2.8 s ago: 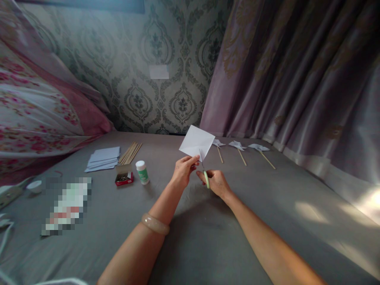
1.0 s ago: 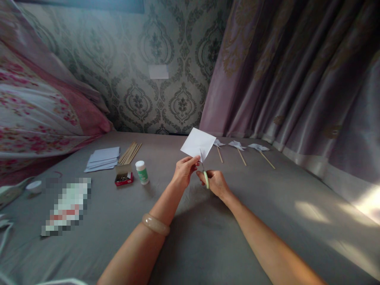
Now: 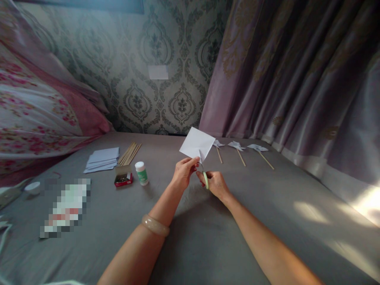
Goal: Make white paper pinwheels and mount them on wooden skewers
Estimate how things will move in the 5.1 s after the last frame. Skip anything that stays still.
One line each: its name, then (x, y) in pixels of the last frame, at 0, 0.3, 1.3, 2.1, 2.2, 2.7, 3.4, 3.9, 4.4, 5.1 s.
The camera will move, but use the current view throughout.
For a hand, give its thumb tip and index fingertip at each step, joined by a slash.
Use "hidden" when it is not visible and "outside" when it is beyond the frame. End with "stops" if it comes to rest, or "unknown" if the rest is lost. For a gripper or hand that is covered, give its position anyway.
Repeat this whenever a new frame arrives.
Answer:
white paper square: (197, 144) (197, 145) (197, 150) (200, 165) (199, 169) (194, 175) (196, 177) (194, 180) stops
green-handled scissors: (204, 173) (204, 174) (203, 177) (262, 193) (265, 192) (257, 187) (262, 192) (266, 196) stops
left hand: (201, 158)/(197, 163) (201, 159)/(197, 163) (201, 161)/(197, 166) (197, 171)/(193, 173) (193, 172)/(191, 175) (186, 178)/(185, 182) (185, 180)/(187, 179) (188, 183)/(191, 184) (183, 175)/(184, 175) (146, 173)/(139, 172)
right hand: (196, 173)/(203, 185) (195, 174)/(203, 185) (196, 178)/(203, 189) (262, 202)/(269, 202) (262, 202)/(272, 204) (262, 195)/(268, 199) (249, 187)/(248, 189) (195, 189)/(193, 184) stops

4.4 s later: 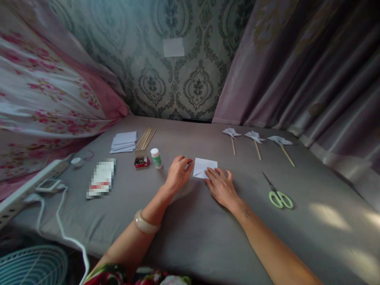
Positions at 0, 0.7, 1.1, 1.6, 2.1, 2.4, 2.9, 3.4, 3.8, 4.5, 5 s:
green and white glue stick: (156, 158) (155, 158) (191, 156) (215, 159) (219, 158) (212, 159) stops
left hand: (193, 164)/(194, 164) (160, 158)/(153, 157) (194, 158)/(188, 156) (211, 162)/(208, 161) (204, 175)/(205, 175) (203, 176)/(205, 179) (204, 177)/(205, 178) (204, 177)/(206, 176) (204, 177)/(206, 176) (202, 178)/(204, 176) (201, 178)/(203, 177)
right hand: (206, 178)/(203, 172) (205, 178)/(204, 170) (205, 174)/(208, 163) (221, 163)/(221, 161) (218, 157)/(221, 156) (210, 159)/(212, 157) (206, 163)/(209, 162) stops

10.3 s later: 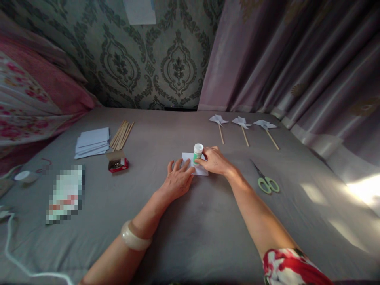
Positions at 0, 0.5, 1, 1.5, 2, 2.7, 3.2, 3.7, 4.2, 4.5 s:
green and white glue stick: (198, 154) (194, 152) (203, 148) (200, 146) (196, 151) (192, 153) (165, 143) (135, 159) stops
left hand: (191, 176)/(194, 172) (191, 175)/(194, 172) (191, 175)/(194, 171) (190, 175)/(195, 169) (187, 161)/(186, 163) (186, 161)/(186, 154) (173, 151)/(169, 145) (145, 163)/(137, 160) (146, 164)/(139, 164) (146, 171)/(140, 168)
right hand: (193, 160)/(195, 157) (193, 159)/(194, 156) (198, 154)/(201, 154) (197, 151)/(197, 147) (198, 153)/(195, 145) (194, 153)/(187, 146) (221, 136)/(214, 125) (255, 128)/(245, 122) (205, 170)/(203, 167) (197, 181)/(197, 171)

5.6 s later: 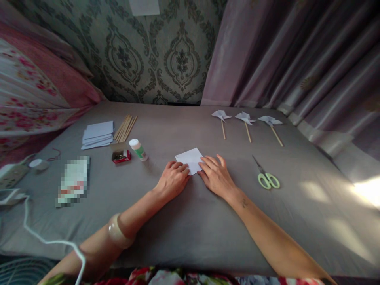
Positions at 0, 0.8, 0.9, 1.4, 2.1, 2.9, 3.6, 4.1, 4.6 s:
white paper square: (191, 161) (192, 156) (192, 156) (192, 156) (191, 156) stops
left hand: (191, 175)/(191, 176) (191, 172)/(190, 170) (191, 172)/(189, 170) (191, 172)/(191, 168) (191, 168)/(190, 171) (191, 164)/(192, 167) (191, 164)/(193, 167) (192, 164)/(195, 165) (191, 164)/(195, 164)
right hand: (199, 171)/(197, 166) (194, 169)/(193, 171) (194, 168)/(193, 171) (194, 168)/(194, 172) (196, 166)/(195, 168) (197, 162)/(197, 164) stops

